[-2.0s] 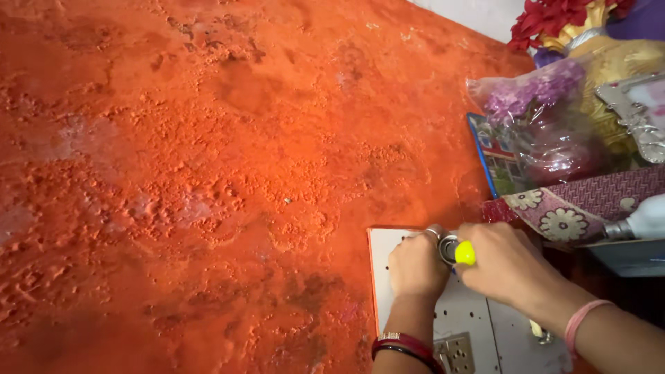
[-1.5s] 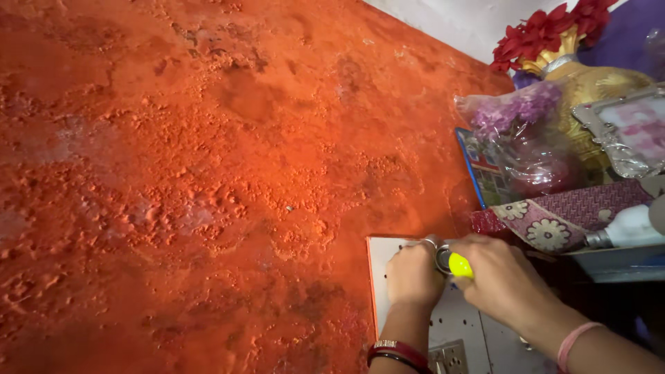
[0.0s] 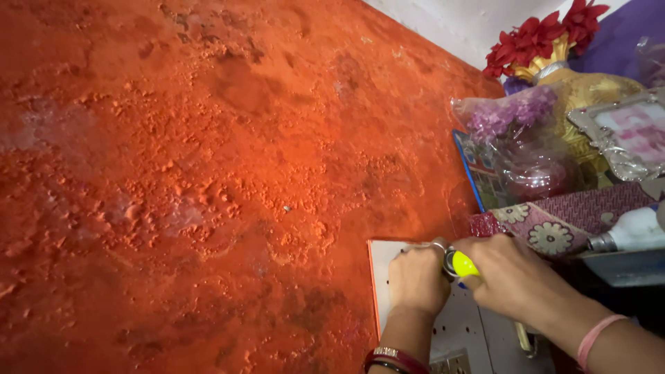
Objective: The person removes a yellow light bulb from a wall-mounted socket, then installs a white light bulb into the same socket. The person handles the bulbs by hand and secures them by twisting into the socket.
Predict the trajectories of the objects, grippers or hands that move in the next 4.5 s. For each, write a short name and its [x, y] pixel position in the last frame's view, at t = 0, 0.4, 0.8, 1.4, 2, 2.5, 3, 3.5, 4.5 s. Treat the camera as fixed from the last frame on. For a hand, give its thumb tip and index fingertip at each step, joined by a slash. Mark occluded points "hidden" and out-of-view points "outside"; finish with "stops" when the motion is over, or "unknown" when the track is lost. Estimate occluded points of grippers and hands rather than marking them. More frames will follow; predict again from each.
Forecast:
small yellow light bulb: [463, 265] [465, 260] [463, 257] [465, 279] [479, 285] [490, 296] [491, 284] [546, 283] outside
left hand: [439, 270]/[441, 257] [442, 271]/[441, 260] [436, 267]/[442, 257] [437, 274]/[442, 259] [433, 288]/[444, 256] [436, 291]/[443, 247] [444, 270]/[449, 273] [471, 261]/[478, 270] [628, 196]/[631, 198]
right hand: [468, 275]/[452, 254] [463, 271]/[452, 252] [460, 268]/[462, 250] [466, 290]/[451, 256] [482, 293]/[464, 266] [488, 311]/[471, 272] [491, 304]/[486, 258] [542, 307]/[536, 261] outside

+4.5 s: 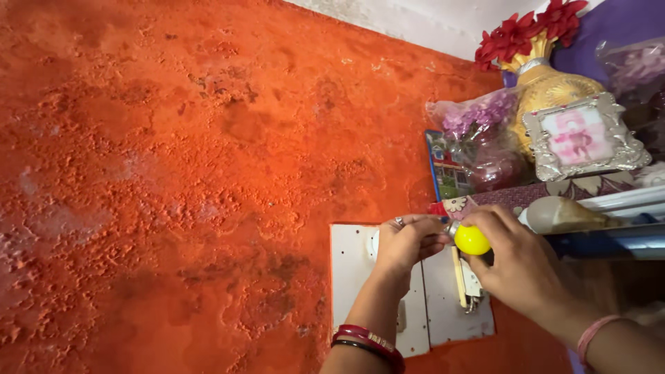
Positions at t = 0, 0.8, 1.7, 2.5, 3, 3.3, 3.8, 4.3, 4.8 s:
small yellow light bulb: [471, 239] [539, 202] [584, 191] [574, 206] [555, 210] [541, 214] [537, 222] stops
round white light bulb: [561, 216] hidden [544, 203] [464, 208] [458, 210] [456, 212] [422, 218] [419, 229] [441, 238]
left hand: [433, 222]/[439, 223] [513, 209]/[506, 203] [575, 215]/[533, 189] [474, 205]/[453, 191] [473, 213]/[445, 196] [470, 208]/[443, 200] [431, 215]/[405, 212] [431, 252]/[401, 206] [412, 271]/[406, 250]
right hand: [465, 255]/[467, 222] [547, 220]/[539, 184] [603, 202]/[590, 175] [581, 213]/[562, 195] [562, 218]/[539, 191] [532, 219]/[519, 196] [450, 246]/[451, 223] [435, 227]/[426, 228] [437, 237]/[444, 217]

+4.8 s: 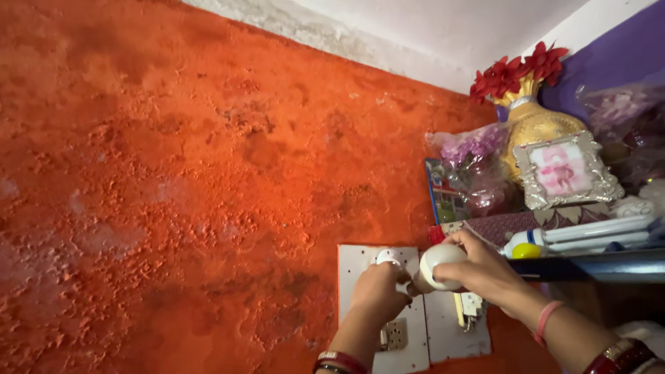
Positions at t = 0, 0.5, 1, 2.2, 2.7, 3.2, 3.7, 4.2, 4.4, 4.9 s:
round white light bulb: [439, 268] [447, 280] [439, 279] [406, 277] [398, 277] [388, 275] [381, 282] [386, 276] [387, 275] [383, 280]
left hand: [413, 298]/[407, 278] [418, 314]/[414, 297] [395, 290]/[396, 283] [380, 283]/[387, 256] [379, 276]/[389, 264] [380, 278]/[390, 268] [378, 282]/[379, 278] [389, 284]/[394, 268] [389, 282]/[395, 267] [388, 285]/[388, 278]
right hand: [436, 268]/[442, 249] [445, 290]/[436, 266] [440, 292]/[437, 267] [398, 290]/[415, 264] [390, 291]/[407, 266] [387, 289]/[395, 268] [384, 295]/[382, 265] [382, 286]/[392, 266] [383, 286]/[395, 268] [385, 289]/[388, 270]

